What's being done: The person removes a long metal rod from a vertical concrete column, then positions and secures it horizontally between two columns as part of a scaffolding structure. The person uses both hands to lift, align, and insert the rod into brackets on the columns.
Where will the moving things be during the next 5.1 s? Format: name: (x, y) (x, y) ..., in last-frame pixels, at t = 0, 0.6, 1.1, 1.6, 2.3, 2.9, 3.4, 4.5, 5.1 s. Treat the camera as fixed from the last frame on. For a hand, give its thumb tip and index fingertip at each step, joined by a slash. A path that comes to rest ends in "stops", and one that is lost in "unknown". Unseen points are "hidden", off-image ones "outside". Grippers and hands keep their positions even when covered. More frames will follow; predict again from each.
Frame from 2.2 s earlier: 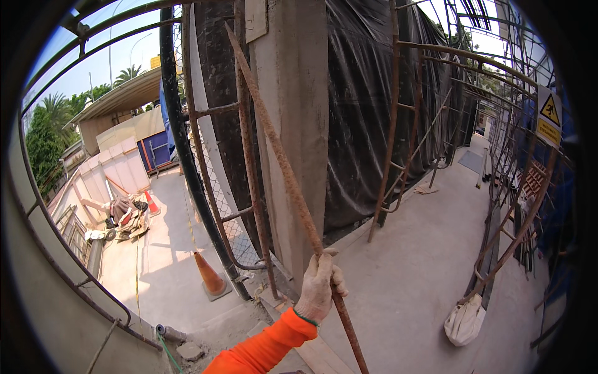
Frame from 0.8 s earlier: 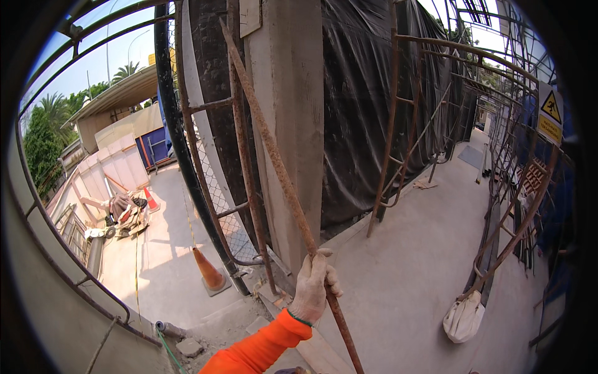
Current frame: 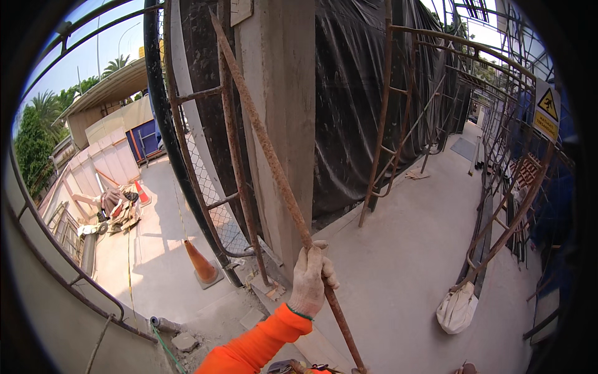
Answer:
long rusty metal rod: (290, 204) (327, 260) (336, 271) (280, 195) (300, 168) (315, 138) (278, 152) (253, 97) (259, 91)
left hand: (316, 247)/(324, 247) (344, 294)/(345, 300) (263, 228)/(263, 227) (221, 66)/(218, 64) (201, 8)/outside (200, 1)/outside (199, 2)/outside (189, 3)/outside outside
right hand: (352, 369)/(354, 371) (348, 347)/(351, 351) (350, 348)/(354, 354) (384, 341)/(387, 349) (401, 327)/(402, 335) (382, 300)/(384, 310) (374, 288)/(374, 296) (359, 276)/(361, 282) (357, 268)/(359, 274)

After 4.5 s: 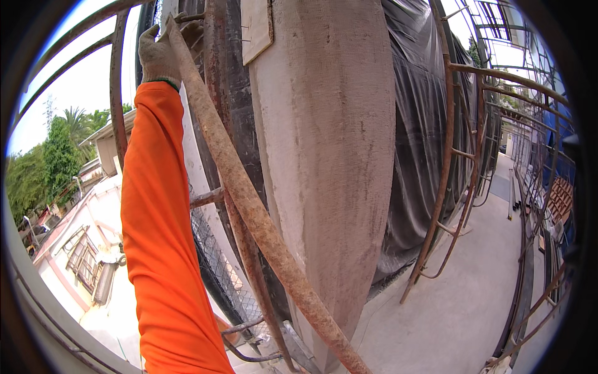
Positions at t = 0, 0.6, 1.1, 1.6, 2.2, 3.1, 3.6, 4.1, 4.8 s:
long rusty metal rod: (276, 251) (290, 230) (288, 215) (314, 220) (330, 211) (336, 333) outside outside hidden
left hand: (163, 28)/(182, 17) (177, 20)/(190, 17) (178, 17)/(190, 15) (193, 23)/(193, 20) (207, 19)/(209, 16) (205, 55)/(179, 32) outside unknown

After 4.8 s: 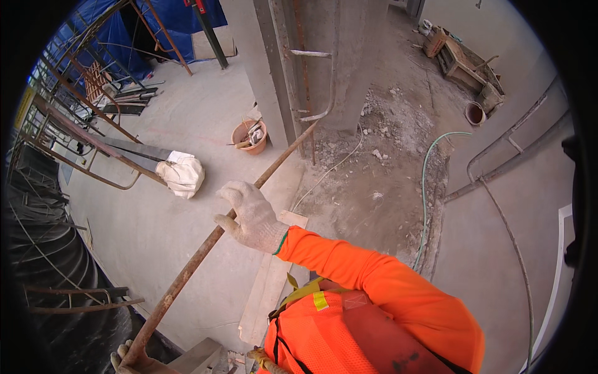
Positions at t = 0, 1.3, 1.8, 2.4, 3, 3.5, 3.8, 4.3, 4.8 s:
long rusty metal rod: (206, 248) (235, 210) (239, 230) (248, 180) (269, 173) (269, 170) (267, 173) (263, 175) (256, 176)
left hand: (121, 368)/(117, 347) (94, 359)/(99, 353) (120, 347)/(138, 351) (241, 197)/(231, 190) (244, 198)/(240, 192) (244, 196)/(241, 193) (243, 195)/(241, 193) (244, 198)/(240, 194) (240, 196)/(234, 195)
right hand: (219, 221)/(226, 198) (264, 144)/(262, 153) (272, 154)/(269, 165) (283, 145)/(280, 161) (314, 119)/(311, 121) (313, 123)/(307, 124) (317, 130)/(319, 136) (325, 111)/(326, 116) (323, 111)/(324, 115)

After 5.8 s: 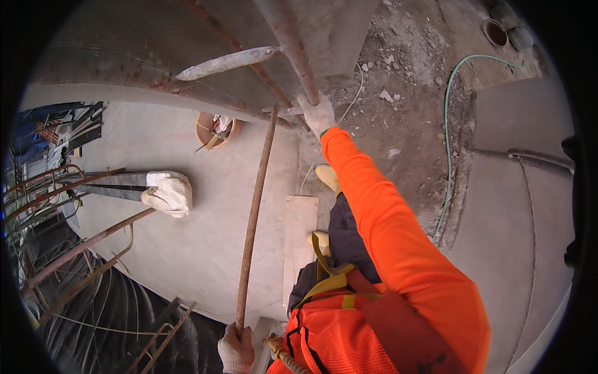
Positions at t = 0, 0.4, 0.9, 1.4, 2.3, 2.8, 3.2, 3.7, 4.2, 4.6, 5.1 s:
long rusty metal rod: (245, 278) (243, 278) (247, 282) (253, 269) (239, 252) (237, 248) (236, 240) (246, 217) (243, 220) (248, 219) (252, 218)
left hand: (245, 327)/(241, 329) (244, 325)/(239, 328) (249, 326)/(245, 332) (208, 107)/(157, 80) (168, 89)/(172, 74) (166, 82)/(160, 69) (234, 157)/(205, 149) (260, 203)/(256, 209) (257, 203)/(252, 209) (261, 203)/(255, 210) (265, 206)/(262, 212)
right hand: (299, 97)/(302, 99) (298, 100)/(302, 100) (292, 118)/(301, 124) (264, 135)/(267, 142) (258, 140)/(262, 144) (254, 140)/(258, 143) (252, 135)/(256, 142) (294, 108)/(295, 104) (297, 108)/(299, 105) (268, 106)/(266, 107) (263, 115)/(263, 111)

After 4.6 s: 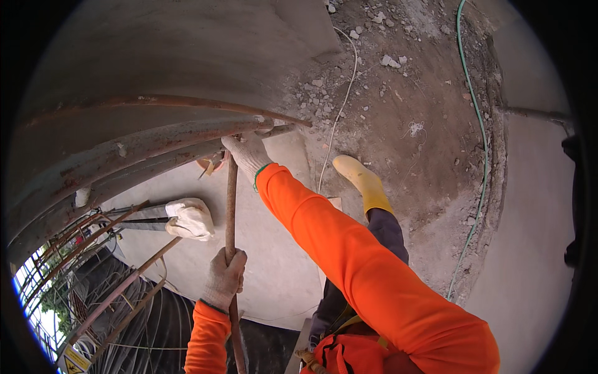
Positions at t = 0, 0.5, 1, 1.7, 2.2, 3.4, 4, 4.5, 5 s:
long rusty metal rod: (231, 276) (239, 277) (238, 276) (238, 272) (226, 270) (259, 338) (262, 341) (265, 332) (256, 346)
long reddish rusty metal rod: (140, 100) (140, 100) (140, 100) (140, 100) (140, 100) (140, 100) (87, 20) hidden hidden
left hand: (243, 253)/(241, 259) (247, 257)/(247, 262) (245, 256)/(248, 258) (245, 252)/(246, 258) (234, 253)/(234, 258) (252, 255)/(225, 243) (245, 305)/(243, 308) (244, 308)/(241, 314) (239, 306)/(235, 310)
right hand: (223, 136)/(228, 132) (226, 144)/(229, 136) (225, 139)/(229, 142) (221, 140)/(224, 139) (213, 141)/(224, 137) outside (73, 95)/(81, 89) (70, 40)/(87, 33) unknown

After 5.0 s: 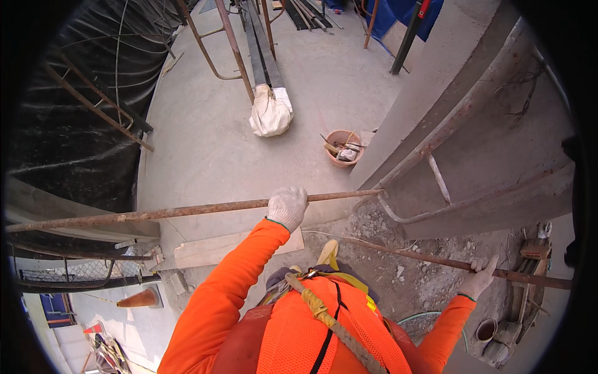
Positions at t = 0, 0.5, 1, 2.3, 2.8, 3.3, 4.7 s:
long rusty metal rod: (229, 207) (78, 217) stops
long reddish rusty metal rod: (495, 273) (473, 286) (419, 256) (365, 288) (349, 291) (338, 287) (341, 284)
left hand: (305, 204)/(298, 199) (278, 281)/(274, 272) (294, 303)/(274, 284) (252, 308)/(246, 299) (232, 316)/(217, 306) (223, 323)/(204, 316) (225, 319)/(208, 311)
right hand: (497, 254)/(488, 268) (483, 271)/(469, 287) (385, 276)/(377, 294) (289, 320)/(285, 328) (262, 326)/(260, 332) (248, 328)/(247, 333) (253, 327)/(251, 329)

